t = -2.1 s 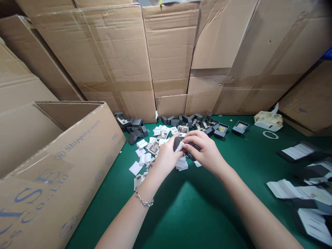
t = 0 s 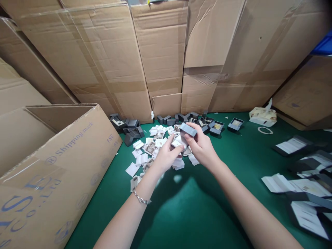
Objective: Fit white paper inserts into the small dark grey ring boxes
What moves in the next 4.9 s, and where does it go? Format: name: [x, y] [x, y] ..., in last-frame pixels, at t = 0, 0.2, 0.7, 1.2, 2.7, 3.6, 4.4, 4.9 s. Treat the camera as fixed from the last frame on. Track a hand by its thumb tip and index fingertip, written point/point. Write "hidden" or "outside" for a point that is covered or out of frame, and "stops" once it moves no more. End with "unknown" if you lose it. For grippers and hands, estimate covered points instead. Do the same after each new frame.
dark grey ring box: [184, 136] [184, 139] [181, 148] [160, 139] [170, 142] [173, 147] [179, 149] [178, 149]
white paper insert: [178, 142] [182, 147] [182, 154] [162, 142] [172, 146] [174, 150] [181, 155] [181, 155]
white paper insert: hidden hidden hidden [199, 140] [201, 143] [184, 135] [178, 145] [178, 145]
left hand: [183, 143]/[175, 134] [187, 147]/[187, 147] [183, 145]/[185, 150] [162, 135]/[164, 136] [170, 140]/[171, 141] [176, 144]/[178, 146] [183, 150]/[181, 149] [183, 150]/[181, 149]
right hand: [185, 136]/[184, 126] [186, 135]/[183, 128] [184, 137]/[178, 139] [197, 138]/[196, 137] [202, 150]/[200, 137] [187, 140]/[182, 131] [183, 143]/[176, 144] [182, 143]/[177, 146]

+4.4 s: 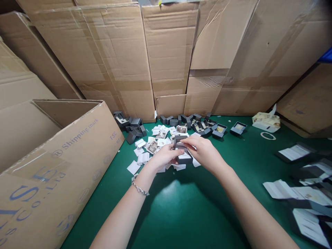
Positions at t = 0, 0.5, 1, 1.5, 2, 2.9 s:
left hand: [187, 151]/[184, 150] [186, 151]/[184, 150] [181, 144]/[179, 141] [181, 148]/[180, 139] [183, 150]/[180, 141] [181, 145]/[183, 143]
right hand: [186, 144]/[179, 145] [185, 144]/[180, 146] [186, 142]/[179, 138] [189, 146]/[178, 138] [192, 150]/[175, 139] [187, 144]/[184, 139]

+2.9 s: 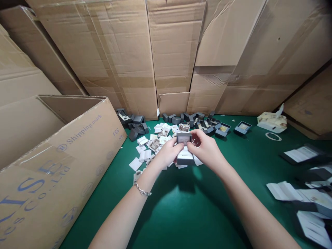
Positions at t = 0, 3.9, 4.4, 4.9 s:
dark grey ring box: [185, 148] [281, 166] stops
dark grey ring box: [223, 130] [223, 134] [222, 123] [207, 117]
white paper insert: [185, 155] [279, 166] stops
right hand: [189, 143]/[187, 137] [221, 140]/[219, 143] [222, 130]/[219, 133] [211, 132]/[207, 133]

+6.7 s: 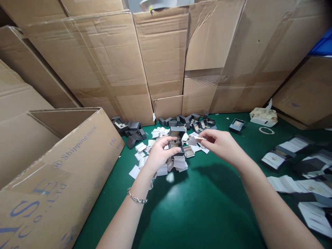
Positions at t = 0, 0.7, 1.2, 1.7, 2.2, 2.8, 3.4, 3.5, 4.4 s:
dark grey ring box: [177, 141] [183, 140] [184, 142] [182, 143] [183, 144] [180, 148] [179, 151] [181, 152] [184, 152]
white paper insert: [200, 139] [183, 145] [184, 146] [183, 144] [183, 144] [179, 149] [180, 152] [181, 152] [185, 154]
left hand: [180, 148]/[177, 139] [187, 152]/[186, 141] [181, 148]/[181, 144] [182, 150]/[176, 137] [183, 149]/[177, 137] [186, 153]/[182, 143] [186, 159]/[183, 148] [186, 160]/[185, 149] [192, 162]/[191, 152]
right hand: [200, 141]/[198, 144] [188, 146]/[184, 146] [188, 146]/[186, 147] [188, 145]/[187, 149] [188, 145]/[187, 148] [186, 148]/[183, 150] [182, 151]/[183, 132] [183, 152]/[181, 132] [185, 148]/[184, 151]

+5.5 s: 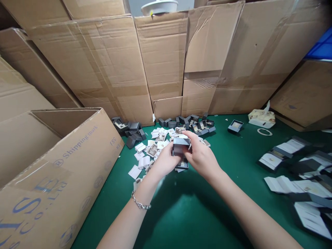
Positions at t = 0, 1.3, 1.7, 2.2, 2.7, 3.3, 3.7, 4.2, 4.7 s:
dark grey ring box: [181, 150] [181, 151] [183, 151] [174, 148] [179, 148] [191, 176] [192, 182] [188, 179] [188, 179]
white paper insert: hidden hidden hidden [176, 151] [180, 152] [189, 180] [191, 184] [188, 179] [188, 179]
folded white paper insert: hidden hidden hidden hidden [200, 142] [198, 140] [196, 137] [184, 140] [176, 137]
left hand: [181, 159]/[185, 146] [177, 150]/[179, 151] [176, 150]/[180, 138] [172, 144]/[174, 145] [178, 145]/[177, 145] [191, 170]/[188, 176] [192, 173]/[191, 175] [181, 143]/[177, 135] [176, 138]/[176, 137]
right hand: [187, 149]/[181, 133] [185, 149]/[180, 132] [183, 146]/[177, 145] [186, 138]/[182, 139] [198, 147]/[203, 143] [202, 144]/[204, 147] [196, 136]/[199, 140] [192, 135]/[187, 139] [187, 139]/[184, 132]

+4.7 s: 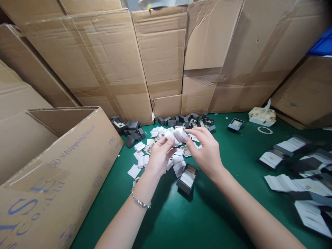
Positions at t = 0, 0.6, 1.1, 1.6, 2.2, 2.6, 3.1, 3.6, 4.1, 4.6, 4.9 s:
folded white paper insert: [175, 136] [175, 135] [179, 137] [182, 136] [182, 139] [180, 150] [180, 148] [174, 140] [179, 149] [182, 147] [194, 136]
left hand: [175, 137]/[175, 136] [179, 140]/[178, 133] [182, 142]/[180, 130] [180, 142]/[179, 130] [181, 148]/[178, 128] [188, 162]/[186, 136] [186, 157]/[185, 141] [179, 147]/[176, 136] [174, 142]/[182, 143] [175, 137]/[187, 144] [192, 161]/[183, 165]
right hand: [186, 138]/[183, 131] [182, 143]/[179, 131] [181, 146]/[179, 131] [179, 145]/[182, 132] [179, 143]/[176, 137] [180, 154]/[178, 155] [181, 149]/[176, 150] [179, 149]/[179, 150] [179, 157]/[172, 140] [185, 152]/[177, 141] [193, 142]/[189, 130]

